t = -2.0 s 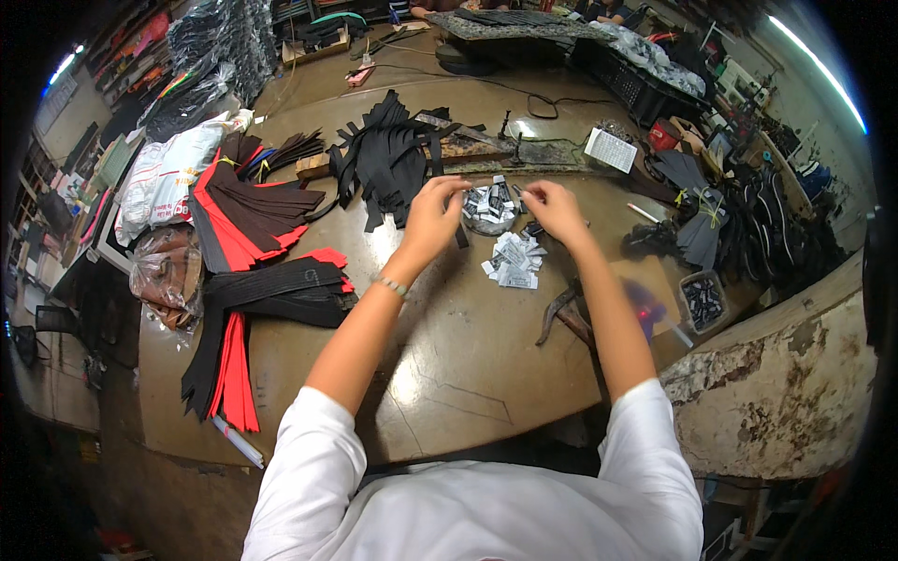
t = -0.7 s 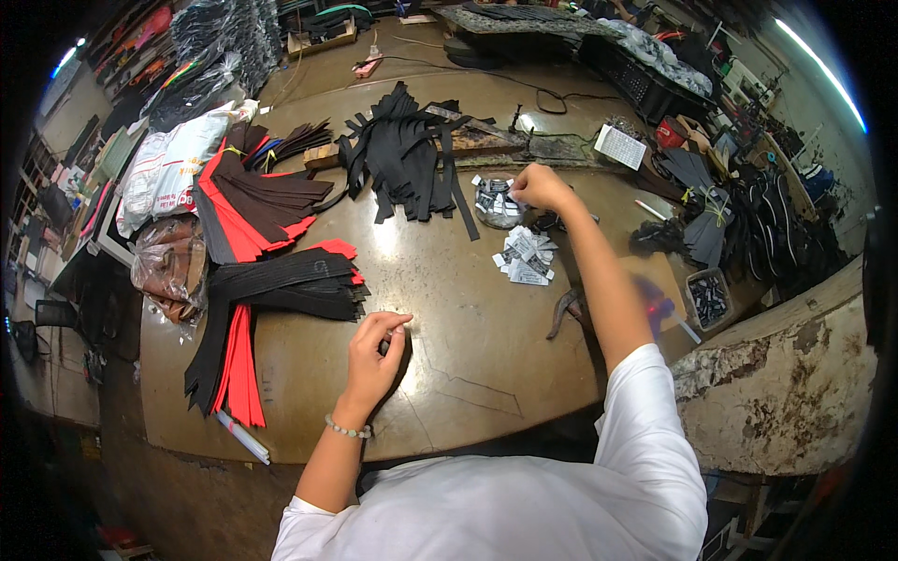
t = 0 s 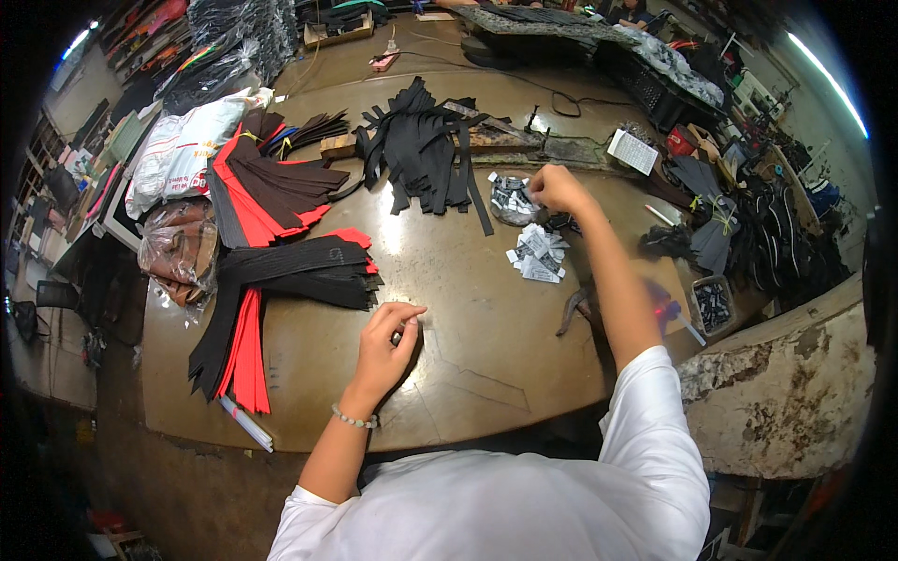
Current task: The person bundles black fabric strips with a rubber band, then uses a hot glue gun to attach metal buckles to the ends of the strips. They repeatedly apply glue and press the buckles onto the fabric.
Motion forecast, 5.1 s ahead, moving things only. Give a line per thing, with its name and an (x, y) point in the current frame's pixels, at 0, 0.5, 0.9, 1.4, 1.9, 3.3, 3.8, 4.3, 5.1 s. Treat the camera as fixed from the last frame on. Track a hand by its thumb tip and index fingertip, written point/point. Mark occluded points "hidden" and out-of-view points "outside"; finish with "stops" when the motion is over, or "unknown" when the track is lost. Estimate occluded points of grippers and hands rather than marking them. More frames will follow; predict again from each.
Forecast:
clear container of labels: (514, 201) (514, 201) (514, 201) (537, 187) (571, 145) stops
narrow black fabric strip: (476, 194) (476, 194) (476, 194) (476, 194) (476, 194) (459, 233) (441, 365) (412, 408) (391, 368)
small bunch of white labels: (530, 189) (554, 174) (529, 174) hidden hidden hidden hidden hidden hidden
left hand: (414, 320)/(422, 310) (410, 318)/(419, 307) (408, 318)/(417, 307) (408, 319)/(416, 309) (398, 320)/(403, 304) (404, 379)/(390, 379) (310, 458)/(298, 461) (406, 434)/(404, 432) (419, 429)/(408, 416)
right hand: (533, 198)/(531, 187) (561, 172)/(560, 174) (535, 183)/(537, 180) (563, 185)/(562, 190) (594, 148)/(594, 159) (447, 273)/(446, 261) (469, 398)/(457, 388) (432, 412)/(448, 400) (401, 251)/(410, 245)

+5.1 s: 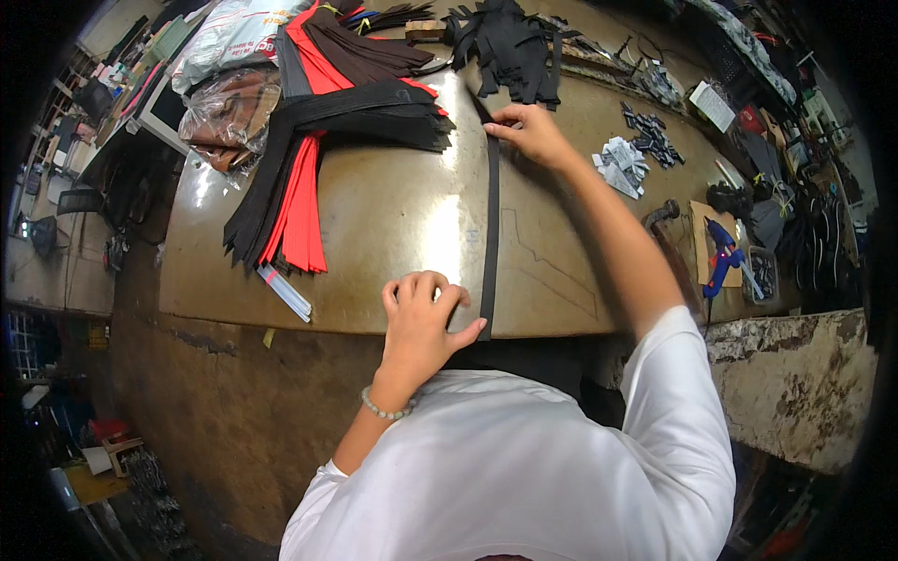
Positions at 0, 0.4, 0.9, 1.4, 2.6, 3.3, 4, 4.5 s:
narrow black fabric strip: (492, 217) (485, 210) (485, 209) (487, 206) (490, 197) (488, 165) (487, 232) (489, 202)
V-shaped black strap: (302, 107) (302, 107) (302, 107) (302, 107) (302, 107) (301, 110) (291, 115) (484, 231)
blue hot glue gun: (724, 254) (724, 254) (727, 250) (547, 228) (726, 253) stops
left hand: (476, 322)/(467, 305) (474, 324)/(478, 288) (477, 344)/(481, 316) stops
right hand: (484, 133)/(492, 131) (501, 126)/(515, 119) (723, 253)/(734, 258) (549, 243)/(561, 207) (573, 166)/(573, 155) (306, 119)/(305, 111) (312, 139)/(299, 120) (498, 236)/(501, 219)

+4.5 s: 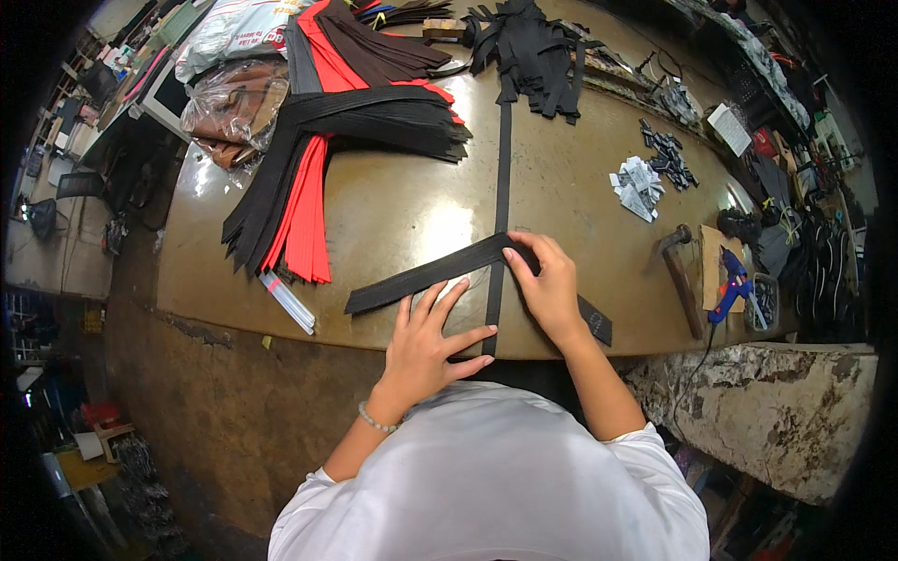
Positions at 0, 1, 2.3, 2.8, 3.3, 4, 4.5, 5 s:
narrow black fabric strip: (502, 217) (501, 223) (501, 223) (501, 223) (501, 223) (499, 238) (499, 238) (498, 230)
V-shaped black strap: (497, 248) (502, 253) (501, 254) (502, 254) (502, 253) (498, 266) stops
blue hot glue gun: (734, 280) (735, 277) (574, 294) (741, 280) (739, 294) stops
small black tag: hidden hidden hidden hidden (651, 164) (505, 273) stops
left hand: (485, 359)/(491, 331) (481, 277)/(488, 253) (482, 275)/(484, 250) (482, 277)/(481, 255) (482, 275)/(482, 254) (481, 290)/(482, 268) (481, 370)/(503, 326) (492, 286)/(485, 273)
right hand: (510, 253)/(514, 236) (725, 273)/(744, 277) (579, 299)/(593, 271) (721, 268)/(723, 278) (657, 171)/(652, 161) (514, 280)/(514, 269) (511, 269)/(515, 248) (510, 268)/(515, 243)

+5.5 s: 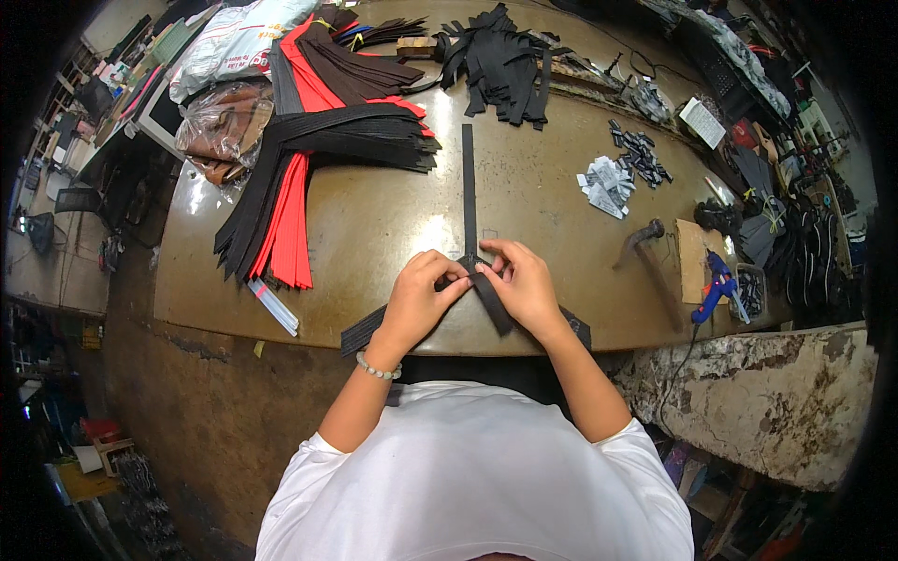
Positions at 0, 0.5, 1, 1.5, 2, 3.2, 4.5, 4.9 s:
narrow black fabric strip: (470, 229) (468, 201) (469, 209) (469, 208) (469, 214) (516, 216) (490, 268) (489, 279)
V-shaped black strap: (470, 265) (471, 266) (474, 270) (478, 269) (468, 269) (491, 251) (495, 263) (493, 266)
claw hammer with wooden handle: (654, 268) (654, 268) (654, 268) (654, 268) (543, 275) (627, 274) stops
left hand: (468, 285)/(460, 276) (472, 277)/(454, 264) (470, 277)/(473, 252) (472, 276)/(472, 249) (439, 282)/(443, 256) (490, 276)/(494, 286) (479, 266)/(482, 256) (481, 274)/(488, 259)
right hand: (483, 268)/(485, 244) (464, 235)/(465, 231) (499, 253)/(485, 225) (590, 263)/(598, 239) (536, 288)/(544, 288) (516, 251)/(500, 254) (502, 297)/(489, 281) (656, 310)/(668, 312)

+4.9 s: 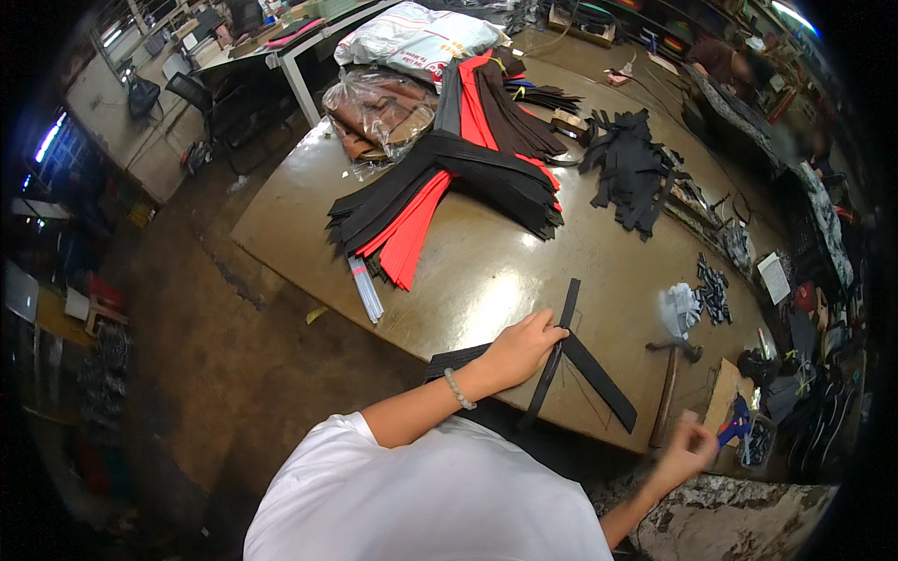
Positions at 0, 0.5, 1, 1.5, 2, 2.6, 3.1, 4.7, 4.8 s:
narrow black fabric strip: (556, 351) (560, 348) (568, 345) (563, 343) (563, 348) (566, 344) (564, 344) (586, 330) (586, 330)
blue hot glue gun: (737, 422) (742, 412) (673, 361) (632, 337) (615, 349) (739, 411) (734, 417) stops
black and white label: hidden hidden hidden hidden hidden hidden (676, 320) (581, 369) (580, 370)
left hand: (552, 343)/(564, 333) (537, 354)/(552, 340) (561, 359)/(558, 341) (545, 343)/(556, 332) (546, 340)/(557, 329) (541, 343)/(552, 333) (540, 340)/(550, 328) (534, 272)/(543, 269) (536, 277)/(547, 271)
right hand: (677, 429)/(686, 435) (739, 403)/(743, 419) (676, 370)/(690, 356) (626, 347)/(650, 328) (607, 360)/(628, 342) (734, 414)/(733, 429) (672, 328)/(675, 322) (603, 373)/(606, 367) (605, 373)/(607, 366)

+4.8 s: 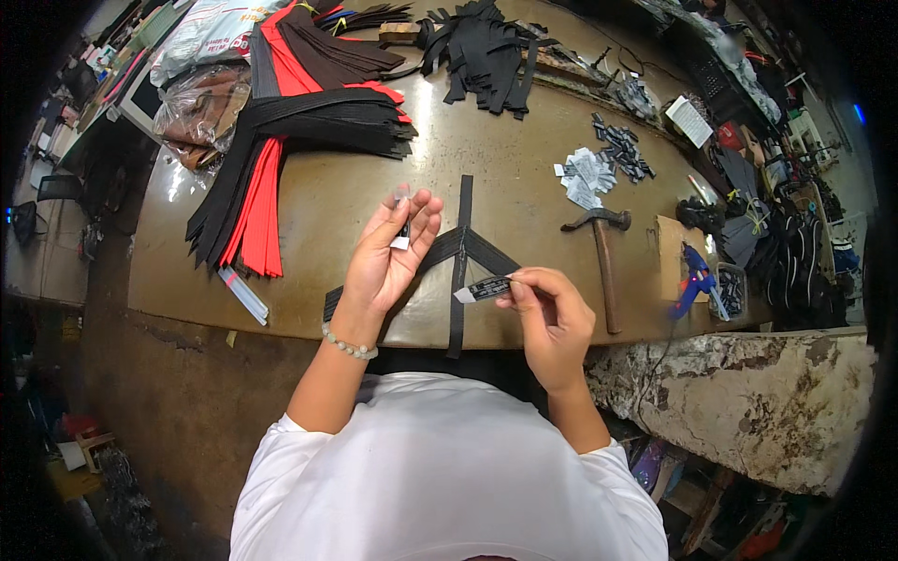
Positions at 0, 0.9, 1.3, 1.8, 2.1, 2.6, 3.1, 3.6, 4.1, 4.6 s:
narrow black fabric strip: (460, 262) (460, 262) (460, 262) (460, 262) (460, 262) (460, 262) (460, 262) (484, 257) (469, 235) (465, 186)
black and white label: (483, 289) (476, 269) (477, 269) (471, 270) (469, 266) (458, 241) (459, 238) (456, 242) hidden hidden
black and white label: (401, 224) (426, 278) (428, 279) (422, 280) (418, 274) (427, 246) hidden hidden hidden hidden
left hand: (399, 204)/(409, 192) (467, 282)/(465, 272) (474, 282)/(467, 272) (466, 276)/(463, 267) (457, 267)/(453, 263) (450, 243)/(435, 245) (450, 244)/(438, 237) (453, 246)/(447, 241) (462, 252)/(459, 230) (452, 244)/(456, 217)
right hand: (513, 282)/(512, 273) (490, 267)/(477, 259) (486, 277)/(482, 261) (482, 273)/(474, 265) (475, 264)/(470, 260) (463, 240)/(473, 240) (474, 252)/(494, 238) (476, 222)/(472, 215) (477, 192)/(473, 182) (597, 256)/(609, 256)

